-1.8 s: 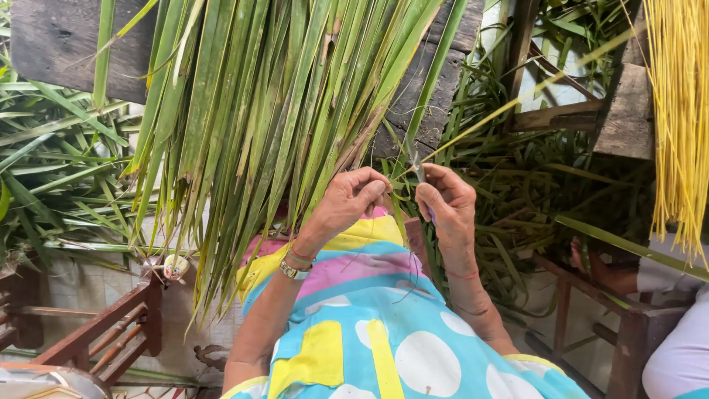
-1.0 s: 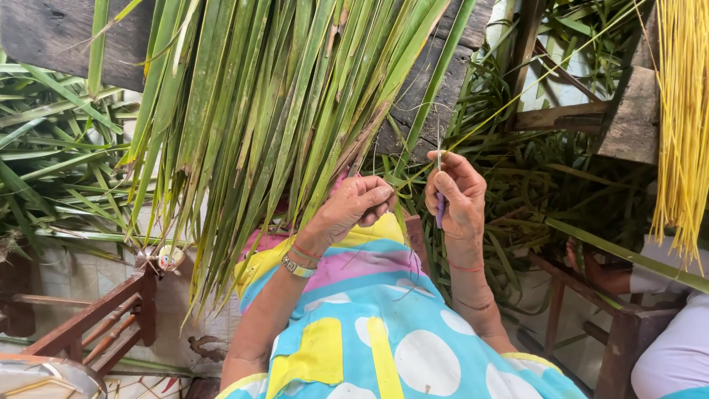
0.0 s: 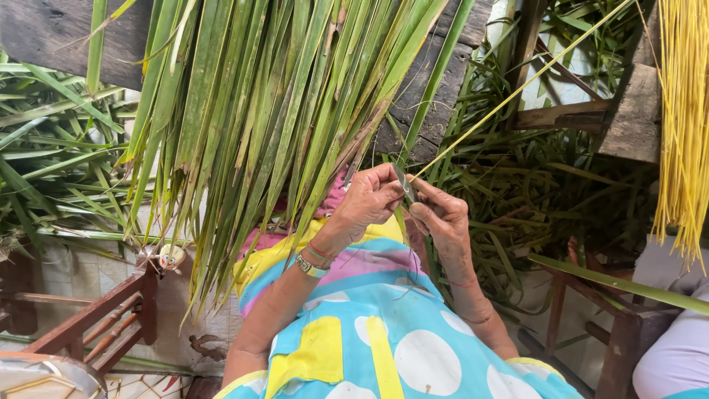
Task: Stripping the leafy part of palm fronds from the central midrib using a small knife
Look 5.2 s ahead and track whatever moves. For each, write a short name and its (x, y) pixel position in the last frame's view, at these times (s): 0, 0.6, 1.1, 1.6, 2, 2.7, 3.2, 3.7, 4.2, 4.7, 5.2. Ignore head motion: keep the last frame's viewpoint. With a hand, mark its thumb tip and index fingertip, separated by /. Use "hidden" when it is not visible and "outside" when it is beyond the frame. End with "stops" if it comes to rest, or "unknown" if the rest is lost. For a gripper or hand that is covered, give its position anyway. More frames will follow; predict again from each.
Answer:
small knife with purple handle: (410, 193) (416, 184) (445, 164) (480, 153) (440, 165) (442, 170) (444, 168) (447, 174) (426, 181) (450, 171) (468, 166)
thin yellow-green palm midrib: (521, 90) (526, 74) (521, 74) (500, 118) (482, 116) (432, 158) (386, 189) (374, 198) (376, 199) (374, 204) (359, 209)
left hand: (410, 182)/(405, 188) (412, 182)/(415, 187) (398, 196)/(401, 198) (335, 227)/(340, 228) (377, 192)/(381, 198) (354, 212)/(356, 219) (360, 204)/(362, 210) (387, 195)/(388, 201) (394, 196)/(397, 201) (377, 215)/(382, 221) (342, 229)/(346, 235)
right hand: (412, 207)/(413, 178) (417, 196)/(422, 171) (442, 168)/(444, 144) (490, 135)/(488, 120) (440, 160)/(441, 143) (446, 158)/(444, 141) (449, 158)/(448, 142) (449, 163)/(446, 146) (423, 182)/(420, 166) (451, 166)/(445, 151) (474, 154)/(470, 140)

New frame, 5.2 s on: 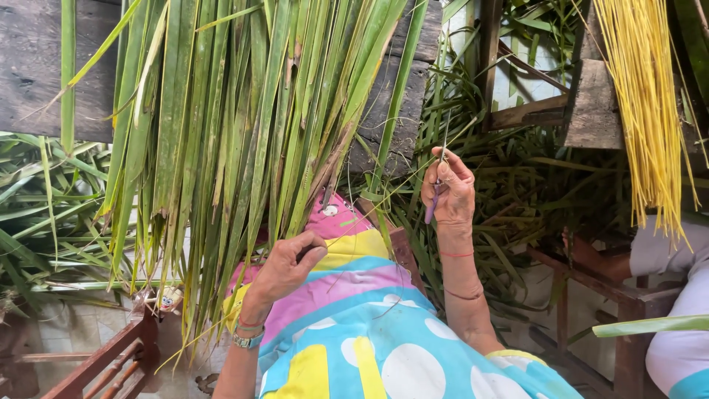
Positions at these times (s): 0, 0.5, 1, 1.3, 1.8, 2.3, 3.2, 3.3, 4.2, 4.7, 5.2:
small knife with purple handle: (440, 175) (454, 164) (492, 135) (487, 149) (390, 194) (394, 195) (437, 173) (442, 169) (480, 156) (423, 178) (415, 181)
thin yellow-green palm midrib: (338, 229) (327, 230) (324, 224) (331, 214) (348, 214) (348, 219) (333, 235) (328, 236) (293, 248) (305, 247) (307, 255)
left hand: (323, 251)/(327, 257) (309, 252)/(313, 261) (316, 241)/(321, 249) (327, 224)/(333, 233) (366, 199)/(372, 205) (369, 205)/(374, 213) (340, 239)/(345, 248) (333, 243)/(340, 251) (297, 245)/(304, 253) (328, 236)/(335, 246) (330, 246)/(338, 257)
right hand: (443, 163)/(437, 150) (459, 150)/(455, 137) (485, 134)/(503, 119) (481, 159)/(494, 145) (389, 204)/(390, 180) (393, 196)/(391, 180) (435, 162)/(432, 150) (441, 159)/(440, 147) (490, 135)/(487, 126) (417, 172)/(413, 146) (411, 173)/(405, 161)

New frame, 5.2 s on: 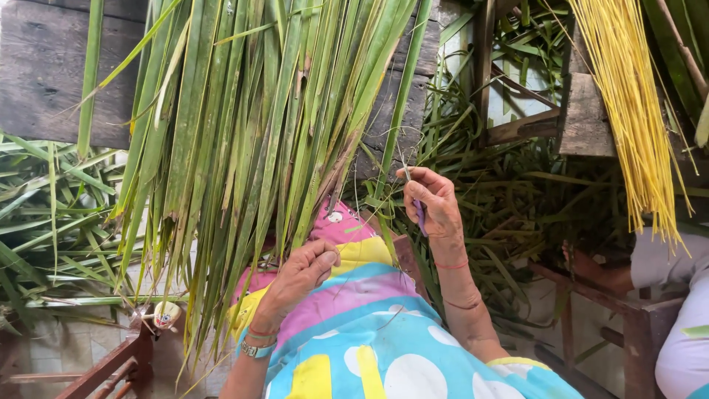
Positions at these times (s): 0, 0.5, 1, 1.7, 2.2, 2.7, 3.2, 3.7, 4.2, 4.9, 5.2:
small knife with purple handle: (413, 191) (423, 181) (440, 174) (458, 156) (420, 184) (403, 195) (392, 197) (395, 198) (380, 213) (455, 182) (401, 213)
thin yellow-green palm midrib: (310, 262) (303, 266) (295, 275) (213, 274) (125, 286) (19, 300) (176, 276) (288, 293) (262, 316) (263, 310) (267, 315)
left hand: (332, 253)/(340, 263) (324, 262)/(331, 273) (317, 276)/(318, 284) (233, 262)/(240, 264) unknown
right hand: (409, 183)/(403, 172) (420, 171)/(415, 161) (437, 164)/(431, 152) (455, 145)/(453, 134) (417, 168)/(411, 157) (397, 178)/(389, 168) (391, 176)/(379, 174) (394, 182)/(386, 176) (377, 216)/(371, 201) (450, 167)/(446, 160) (399, 207)/(397, 193)

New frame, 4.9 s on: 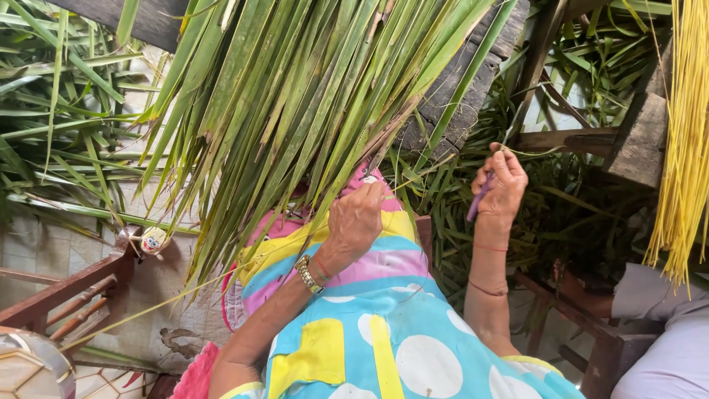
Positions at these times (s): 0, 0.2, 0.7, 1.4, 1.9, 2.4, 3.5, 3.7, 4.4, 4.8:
small knife with purple handle: (495, 168) (437, 186) (423, 192) (429, 188) (435, 184) (435, 179) (443, 176) (498, 168) (421, 187) (445, 177)
thin yellow-green palm midrib: (277, 253) (279, 258) (285, 265) (286, 268) (289, 269) (289, 269) (289, 265) (290, 268) (291, 268) (290, 276)
left hand: (383, 194)/(380, 200) (391, 188)/(390, 195) (402, 191)/(398, 196) (397, 198)/(396, 206) (399, 202)/(398, 207) (400, 202)/(398, 206) (400, 193)/(398, 200) (395, 200)/(394, 205) (398, 197)/(396, 203) (392, 204)/(394, 212)
right hand: (495, 152)/(493, 145) (437, 180)/(438, 166) (418, 188)/(416, 176) (427, 182)/(423, 171) (433, 176)/(431, 166) (434, 173)/(432, 161) (438, 164)/(434, 158) (497, 152)/(494, 148) (419, 187)/(418, 179) (443, 167)/(440, 161)

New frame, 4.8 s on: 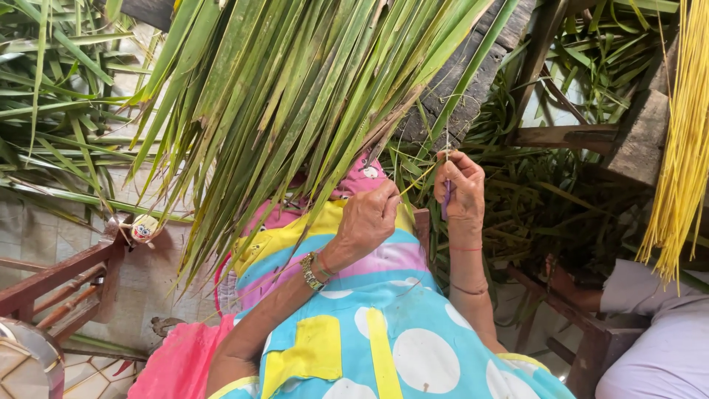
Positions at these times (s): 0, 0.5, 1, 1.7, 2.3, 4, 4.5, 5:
small knife with purple handle: (448, 171) (511, 156) (481, 176) (465, 175) (479, 175) (605, 162) (670, 279) outside
thin yellow-green palm midrib: (288, 268) (256, 269) outside hidden hidden hidden hidden hidden
long green palm leaflet: hidden hidden hidden hidden hidden (569, 73) (618, 157) (579, 113)
left hand: (394, 198)/(395, 205) (351, 196)/(350, 199) outside/(21, 192) (128, 172)/(126, 166) (110, 185)/(103, 175) (426, 111)/(453, 85) (567, 100)/(577, 89) (430, 107)/(425, 104)
right hand: (446, 161)/(443, 155) (514, 146)/(515, 139) (481, 156)/(482, 153) (463, 153)/(463, 154) (476, 144)/(476, 147) (567, 177)/(569, 157) (696, 261)/(674, 265) outside

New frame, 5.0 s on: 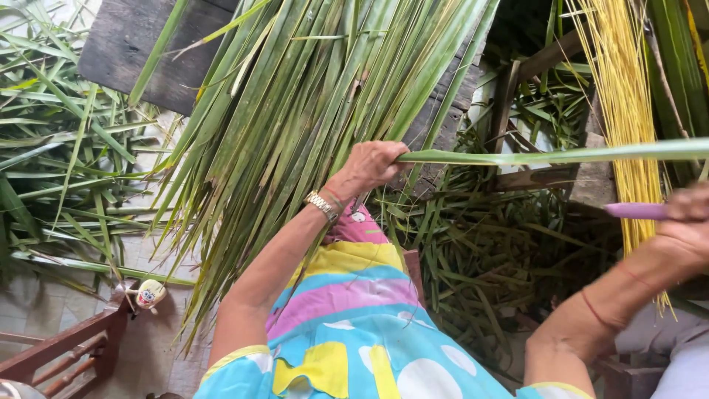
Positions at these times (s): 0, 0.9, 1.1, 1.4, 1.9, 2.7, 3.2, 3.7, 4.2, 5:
small knife with purple handle: (676, 211) (432, 223) (432, 225) (432, 219) (442, 170) (470, 164) (459, 220) (447, 217) (454, 227) (415, 218)
long green palm leaflet: (532, 157) (452, 131) (450, 133) (449, 134) (427, 172) (401, 193) (452, 169) (480, 175) (473, 143) (473, 135)
left hand: (408, 162)/(404, 159) (391, 191)/(391, 197) (392, 195)/(388, 200) (394, 196)/(390, 201) (373, 217)/(371, 218) (323, 242)/(313, 252) (377, 218)/(378, 222) (418, 208)/(421, 208) (423, 193)/(426, 194) (407, 207)/(409, 211)
right hand: outside (422, 225)/(427, 214) (422, 226)/(428, 216) (421, 219)/(426, 209) (436, 170)/(443, 165) (463, 162)/(469, 160) (471, 191)/(457, 192) (437, 205)/(436, 212) (443, 224)/(450, 229) (416, 222)/(413, 202)

